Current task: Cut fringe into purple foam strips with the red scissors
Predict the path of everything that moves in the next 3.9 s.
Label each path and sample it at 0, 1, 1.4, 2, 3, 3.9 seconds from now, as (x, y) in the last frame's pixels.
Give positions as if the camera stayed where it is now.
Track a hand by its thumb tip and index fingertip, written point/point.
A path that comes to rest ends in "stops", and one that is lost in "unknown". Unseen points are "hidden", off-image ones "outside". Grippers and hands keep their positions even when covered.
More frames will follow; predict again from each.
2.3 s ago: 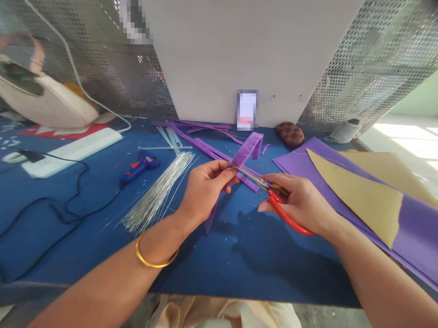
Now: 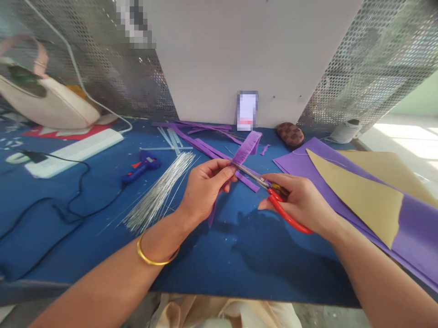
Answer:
right hand: (257, 205)/(258, 181) (259, 203)/(259, 178) (258, 201)/(262, 165) (256, 205)/(257, 176) (258, 205)/(258, 184) (262, 205)/(260, 181)

